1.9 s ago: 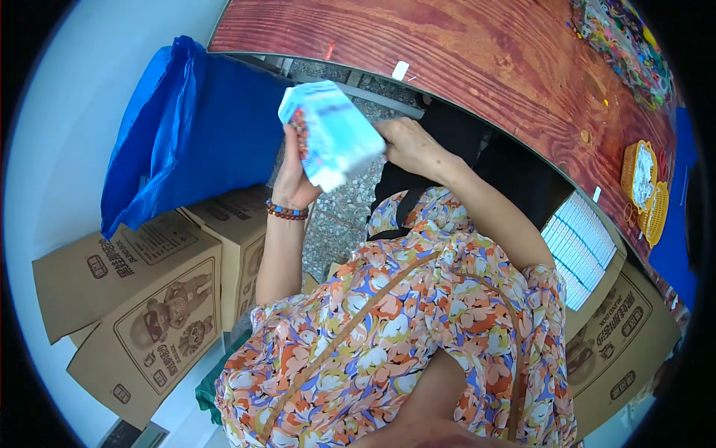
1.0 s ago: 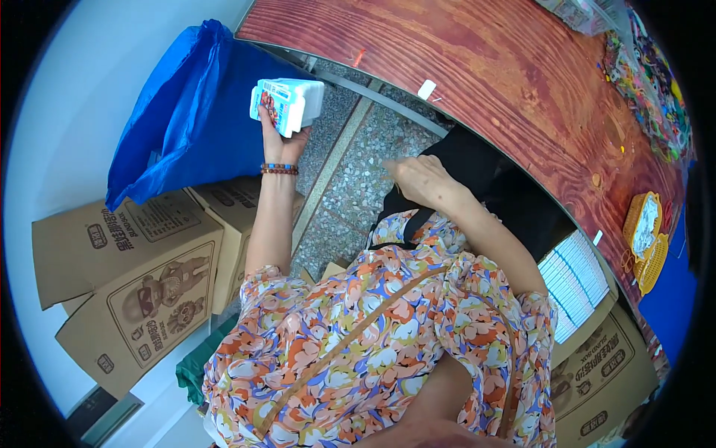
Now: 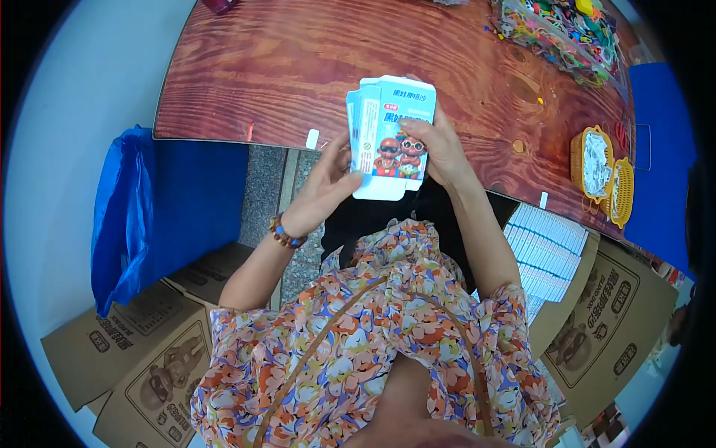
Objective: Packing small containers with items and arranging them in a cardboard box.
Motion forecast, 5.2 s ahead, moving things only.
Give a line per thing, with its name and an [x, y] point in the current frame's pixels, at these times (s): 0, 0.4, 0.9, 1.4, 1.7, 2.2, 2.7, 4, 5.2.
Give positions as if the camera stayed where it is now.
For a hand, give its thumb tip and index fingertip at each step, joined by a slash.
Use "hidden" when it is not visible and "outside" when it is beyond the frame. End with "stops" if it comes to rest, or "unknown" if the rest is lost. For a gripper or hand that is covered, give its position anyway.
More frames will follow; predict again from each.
stack of flat light-blue cartons: [390, 137] [404, 117] [409, 114] [425, 119] [432, 97] [427, 80] [440, 63] [437, 89] [436, 28]
left hand: [354, 165]/[346, 127] [384, 125]/[375, 95] [387, 70]/[384, 60] [398, 92]/[407, 91] [409, 101]/[411, 85] [418, 101]/[402, 68] [421, 98]/[402, 50] [448, 87]/[448, 77] [450, 75]/[449, 39]
right hand: [402, 123]/[401, 84] [428, 102]/[435, 76] [441, 122]/[448, 93] [451, 109]/[456, 60] [450, 71]/[456, 44] [437, 90]/[430, 82] [433, 100]/[431, 76] [453, 89]/[441, 49] [472, 59]/[479, 66]

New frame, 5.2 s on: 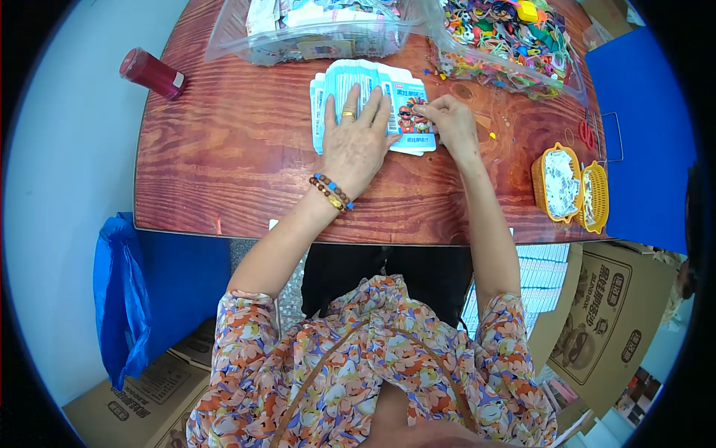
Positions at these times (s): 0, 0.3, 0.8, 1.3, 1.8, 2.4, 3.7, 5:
small light-blue cartoon box: [411, 114] [428, 112] [424, 114] [421, 126] [406, 139] [405, 161] [409, 206] [414, 220]
left hand: [395, 136]/[388, 99] [394, 132]/[391, 100] [401, 139]/[402, 108] [415, 127]/[401, 110] [411, 171]/[375, 110] [407, 197]/[382, 136] [405, 203]/[400, 169] [415, 218]/[409, 171]
right hand: [418, 107]/[427, 111] [441, 104]/[444, 109] [433, 104]/[440, 104] [440, 137]/[445, 133] [420, 149]/[412, 146] [428, 141]/[421, 139] [435, 182]/[433, 170] [438, 203]/[426, 185]

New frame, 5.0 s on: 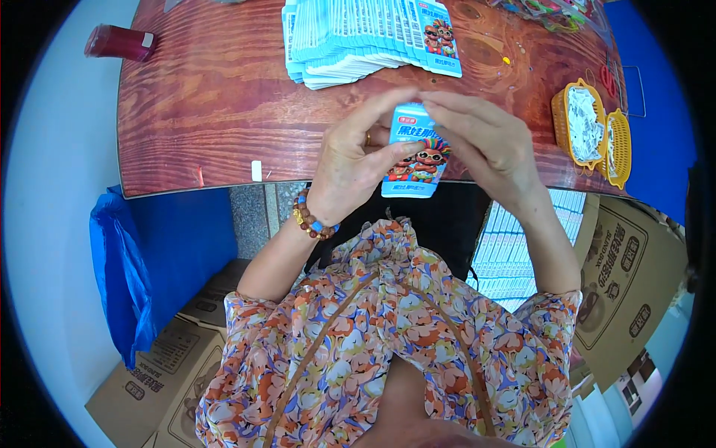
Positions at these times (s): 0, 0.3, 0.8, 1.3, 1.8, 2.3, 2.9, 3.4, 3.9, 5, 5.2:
small light-blue cartoon box: [416, 151] [417, 159] [433, 119] [245, 73] [248, 86] [267, 81] [322, 73] [383, 78] [430, 94] [452, 6] [452, 10]
pink and white card packet: hidden hidden hidden outside outside outside [350, 45] [387, 71] [435, 87] outside [458, 2]
left hand: [417, 149]/[408, 93] [414, 152]/[413, 103] [394, 124]/[374, 61] [298, 83]/[218, 49] [284, 101]/[236, 75] [296, 95]/[244, 66] [347, 105]/[286, 35] [389, 115]/[346, 44] [426, 132]/[407, 53] [452, 44]/outside [450, 46]/outside
right hand: [445, 131]/[430, 109] [451, 137]/[442, 112] [457, 97]/[442, 81] outside outside outside [371, 7]/[371, 1] outside outside outside outside

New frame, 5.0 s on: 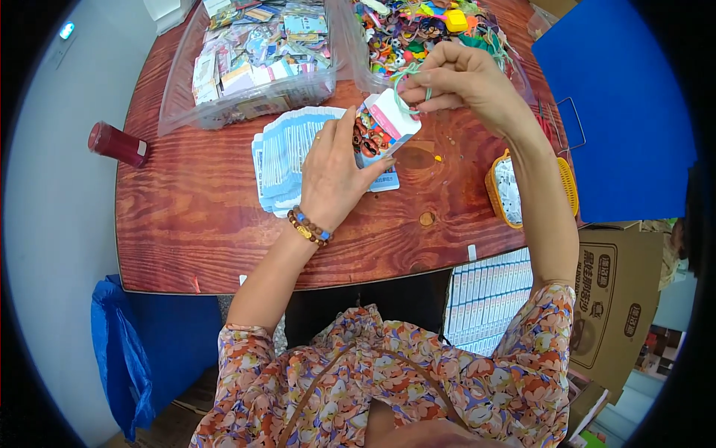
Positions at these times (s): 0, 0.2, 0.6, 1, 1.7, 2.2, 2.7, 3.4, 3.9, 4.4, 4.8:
small light-blue cartoon box: [381, 129] [383, 131] [368, 129] [373, 150] [386, 166] [435, 235] [441, 233] [440, 232] [465, 209] [462, 204] [453, 211]
pink and white card packet: [385, 121] [386, 123] [369, 122] [376, 144] [392, 156] [442, 231] [449, 230] [448, 228] [472, 205] [469, 200] [460, 206]
left hand: [386, 162]/[354, 109] [385, 164]/[351, 110] [371, 160]/[337, 108] [380, 179]/[344, 125] [394, 193]/[364, 139] [429, 261]/[425, 207] [436, 258]/[435, 203] [435, 257]/[431, 201] [449, 233]/[452, 182] [455, 229]/[453, 180] [450, 235]/[445, 185]
right hand: [420, 72]/[419, 74] [409, 80]/[408, 82] [417, 75]/[408, 75] [416, 55]/[415, 50] [416, 159]/[401, 134] [525, 187]/[530, 184] [529, 183]/[527, 180] [520, 171]/[524, 168] [517, 191]/[508, 181] [540, 185]/[538, 177] [542, 192]/[549, 197]

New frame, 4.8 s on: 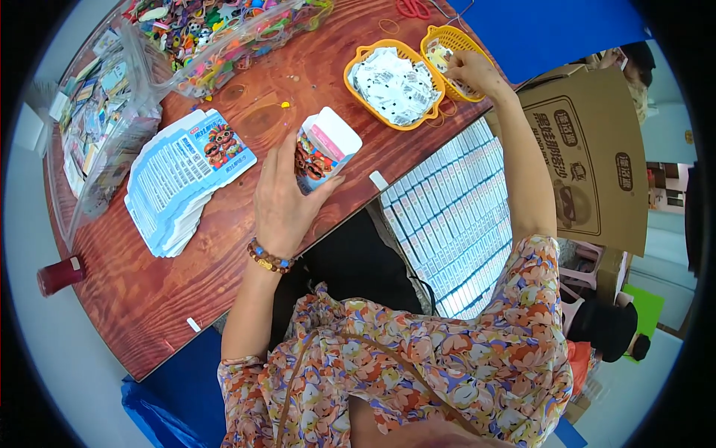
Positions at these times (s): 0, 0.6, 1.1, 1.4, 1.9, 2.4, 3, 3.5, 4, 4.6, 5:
small light-blue cartoon box: [323, 151] [319, 152] [310, 160] [306, 157] [265, 166] [248, 187] [256, 234] [252, 235] [262, 243] [264, 242] [273, 245]
pink and white card packet: [326, 142] [322, 145] [311, 152] [307, 150] [264, 158] [244, 181] [247, 210] [242, 210] hidden hidden hidden
left hand: [336, 177]/[296, 131] [331, 183]/[290, 137] [322, 188]/[280, 139] [316, 187]/[272, 143] [294, 190]/[228, 158] [265, 212]/[211, 179] [251, 236]/[234, 213] [248, 236]/[229, 218] [257, 240]/[237, 220] [262, 236]/[230, 212] [270, 237]/[242, 211]
right hand: [446, 73]/[457, 73] [454, 51]/[453, 49] [455, 55]/[461, 57] [398, 73]/[391, 66] [291, 165]/[282, 151] [277, 195]/[261, 177] [272, 208]/[256, 199] [263, 205]/[239, 200] [266, 212]/[250, 209] [271, 212]/[252, 206] [286, 218]/[264, 211]

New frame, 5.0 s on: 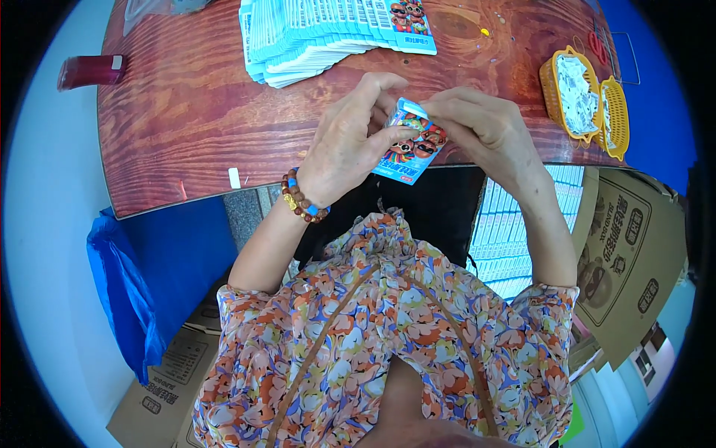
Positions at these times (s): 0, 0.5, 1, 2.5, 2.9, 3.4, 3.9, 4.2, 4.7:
small light-blue cartoon box: [412, 142] [416, 153] [419, 149] [410, 150] [407, 148] [400, 129] [411, 123] [417, 141] [429, 195]
left hand: [413, 133]/[402, 88] [413, 138]/[410, 112] [412, 135]/[414, 101] [412, 125]/[427, 100] [410, 120]/[426, 96] [395, 92]/[401, 67] [391, 95]/[398, 78] [412, 131]/[427, 101] [420, 168]/[436, 146]
right hand: [443, 126]/[428, 104] [439, 139]/[426, 115] [448, 143]/[444, 112] [449, 148]/[435, 137] [439, 141]/[431, 135] [431, 133]/[425, 99] [426, 148]/[426, 107] [426, 155]/[425, 119] [438, 189]/[438, 161]

